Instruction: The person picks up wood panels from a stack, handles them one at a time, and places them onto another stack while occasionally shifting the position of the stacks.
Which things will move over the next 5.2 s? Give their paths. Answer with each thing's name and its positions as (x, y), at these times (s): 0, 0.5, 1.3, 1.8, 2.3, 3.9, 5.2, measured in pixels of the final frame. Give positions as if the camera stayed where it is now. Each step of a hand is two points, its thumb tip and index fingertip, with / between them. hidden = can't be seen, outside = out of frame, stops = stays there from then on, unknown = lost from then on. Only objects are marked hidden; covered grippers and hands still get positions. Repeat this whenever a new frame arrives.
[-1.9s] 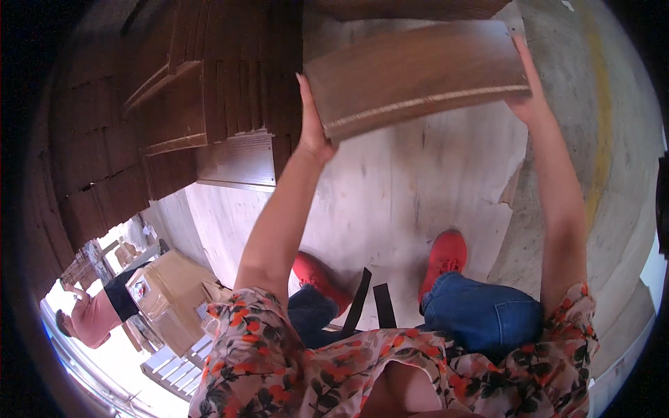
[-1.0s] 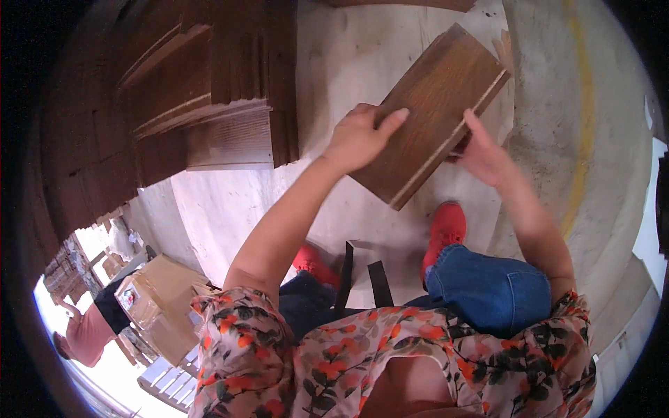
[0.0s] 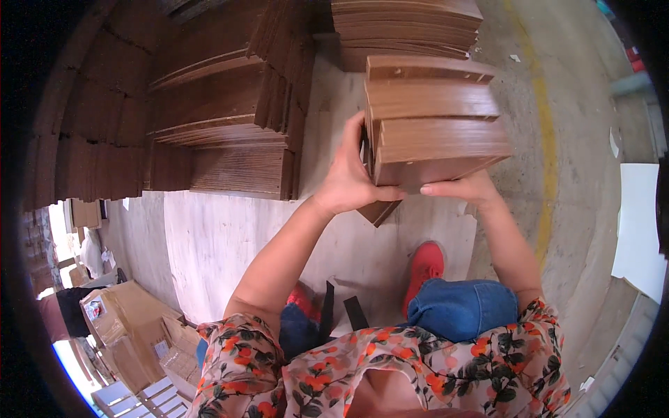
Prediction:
bundle of brown wood panels: (431, 131) (412, 128) (401, 161) (256, 213) (219, 165) stops
bundle of brown wood panels: (378, 211) (378, 211) (378, 211) (378, 211) (378, 211) (378, 211) (407, 164)
left hand: (402, 193)/(371, 112) (393, 174)/(367, 100) (392, 186)/(368, 119) (249, 203)/(269, 192) (206, 218)/(215, 221) (324, 229)/(323, 229) (388, 223)/(372, 184)
right hand: (427, 195)/(427, 140) (419, 168)/(423, 118) (419, 184)/(416, 146) (261, 223)/(264, 213) (239, 177)/(241, 187) (452, 170)/(447, 184) (414, 187)/(414, 159)

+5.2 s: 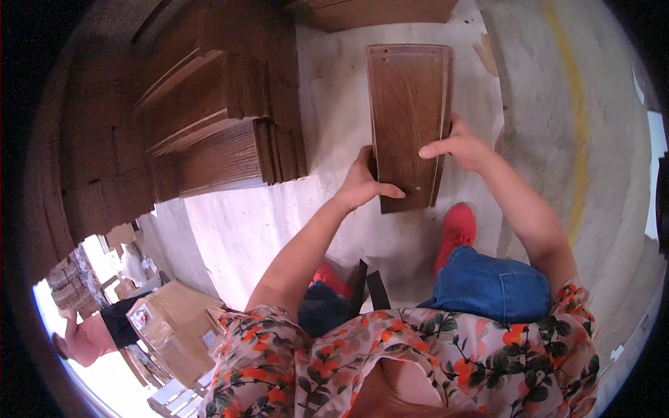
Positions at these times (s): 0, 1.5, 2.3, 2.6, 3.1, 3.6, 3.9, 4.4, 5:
bundle of brown wood panels: (409, 125) (384, 94) (389, 99) (394, 180) (237, 190) (210, 176) (200, 181) (212, 171) (193, 175)
left hand: (401, 191)/(380, 150) (383, 141)/(350, 87) (388, 132)/(360, 88) (393, 163)/(375, 130) (231, 199)/(238, 164) (176, 216)/(196, 191) (173, 212)/(189, 189) (190, 210)/(196, 198) (212, 223)/(209, 211)
right hand: (423, 149)/(422, 116) (400, 123)/(405, 71) (400, 123)/(407, 75) (429, 165)/(420, 149) (252, 192)/(262, 195) (235, 181)/(243, 187) (359, 127)/(370, 132) (281, 116)/(275, 116) (366, 83)/(391, 92)

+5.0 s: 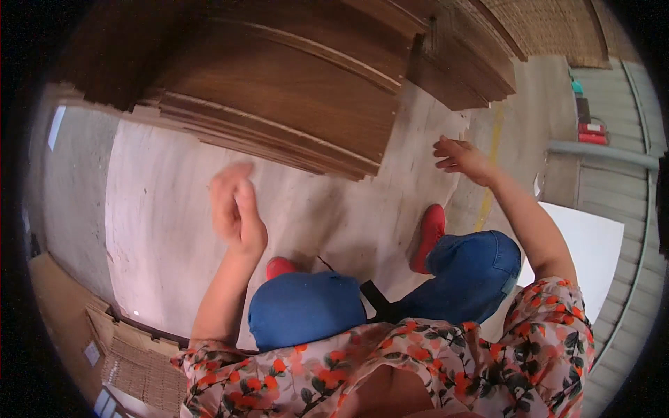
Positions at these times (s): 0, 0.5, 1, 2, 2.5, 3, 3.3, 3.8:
bundle of brown wood panels: (476, 52) (476, 52) (480, 68) (483, 115) (460, 124) (429, 129) (428, 128) (428, 139)
left hand: (247, 186)/(247, 166) (492, 62)/(451, 49) (472, 42)/(439, 40) (430, 115)/(416, 125) (479, 158)/(444, 112) (437, 159)/(407, 97) (434, 153)/(409, 90) (433, 171)/(407, 101)
right hand: (445, 137)/(435, 146) (521, 99)/(505, 101) (523, 80)/(509, 77) (514, 111)/(494, 109) (476, 168)/(463, 129) (440, 166)/(436, 121) (441, 159)/(435, 117) (440, 165)/(435, 123)

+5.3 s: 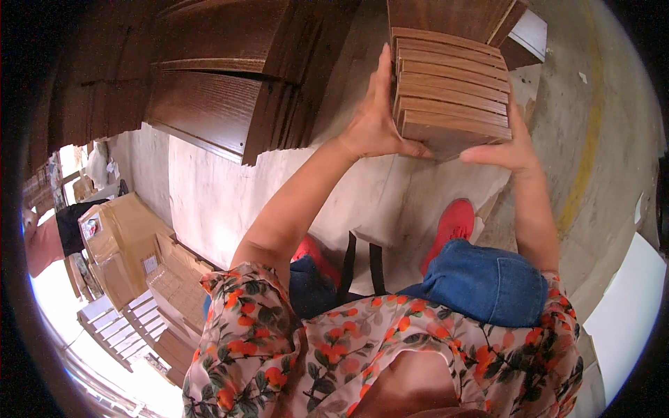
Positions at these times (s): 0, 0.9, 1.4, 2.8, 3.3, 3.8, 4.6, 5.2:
bundle of brown wood panels: (452, 96) (457, 92) (454, 87) (466, 140) (444, 166) (173, 139) (222, 102) (164, 73)
left hand: (424, 152)/(381, 48) (433, 144)/(387, 43) (435, 142)/(385, 45) (418, 186)/(404, 102) (451, 134)/(427, 124) (188, 77)/(231, 79) (165, 169)/(213, 141) (118, 63)/(148, 60)
right hand: (461, 156)/(496, 61) (500, 115)/(487, 52) (499, 92)/(486, 46) (467, 199)/(466, 167) (515, 158)/(479, 129) (246, 111)/(261, 99) outside outside/(252, 1)

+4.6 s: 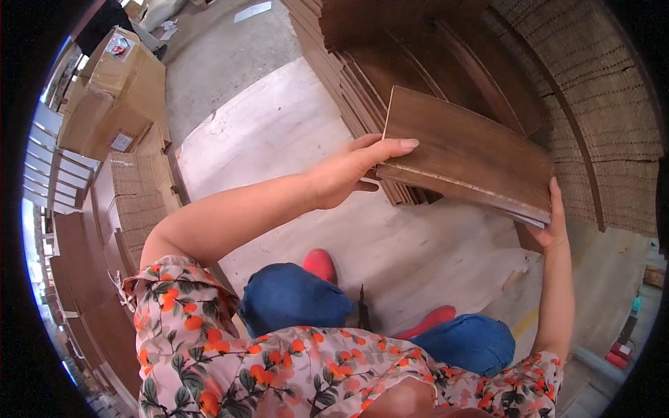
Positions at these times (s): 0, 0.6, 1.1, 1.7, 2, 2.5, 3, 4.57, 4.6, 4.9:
bundle of brown wood panels: (465, 157) (458, 87) (455, 89) (468, 87) stops
bundle of brown wood panels: (542, 200) (542, 200) (542, 200) (542, 200) (542, 200) (535, 206) (522, 245) (505, 212) (505, 212) (506, 217)
left hand: (409, 142)/(400, 149) outside/(384, 17) (393, 38)/(391, 57) (474, 169)/(468, 188) (523, 199)/(504, 192) (522, 183)/(501, 169) (510, 197)/(490, 188) (497, 229)/(502, 185) (497, 229)/(503, 185) (494, 235)/(501, 189)
right hand: (552, 182)/(530, 178) (538, 127)/(508, 122) (511, 110)/(491, 115) (572, 235)/(565, 233) (556, 265)/(544, 264) (547, 238)/(518, 237) (529, 251)/(521, 243) (500, 236)/(521, 208) (500, 236)/(521, 208) (499, 241)/(520, 215)

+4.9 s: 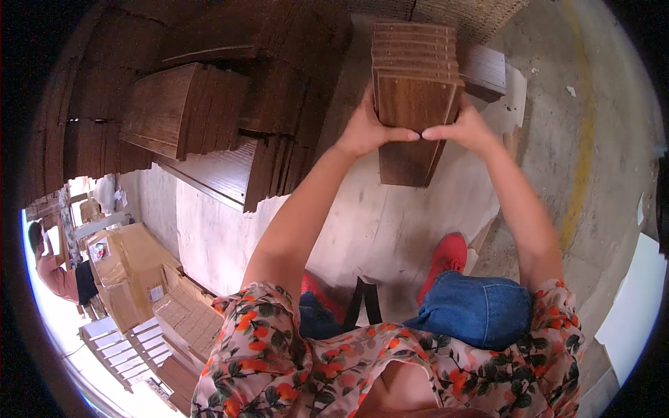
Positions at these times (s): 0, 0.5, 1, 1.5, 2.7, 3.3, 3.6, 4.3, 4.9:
bundle of brown wood panels: (415, 102) (427, 164) (435, 182) (406, 175) (255, 183) (139, 117) (130, 137) (152, 91) (152, 91)
left hand: (414, 136)/(386, 79) (412, 211)/(381, 139) (400, 201)/(387, 149) (405, 202)/(389, 146) (135, 178)/(186, 136) (133, 128)/(158, 121) (126, 117)/(144, 117) (404, 195)/(401, 175) (374, 48)/(354, 53)
right hand: (426, 137)/(437, 81) (422, 208)/(433, 162) (436, 219)/(439, 181) (436, 217)/(395, 127) (515, 136)/(470, 104) (147, 60)/(193, 48) (128, 85)/(181, 62) (534, 64)/(527, 77) (466, 90)/(454, 110)

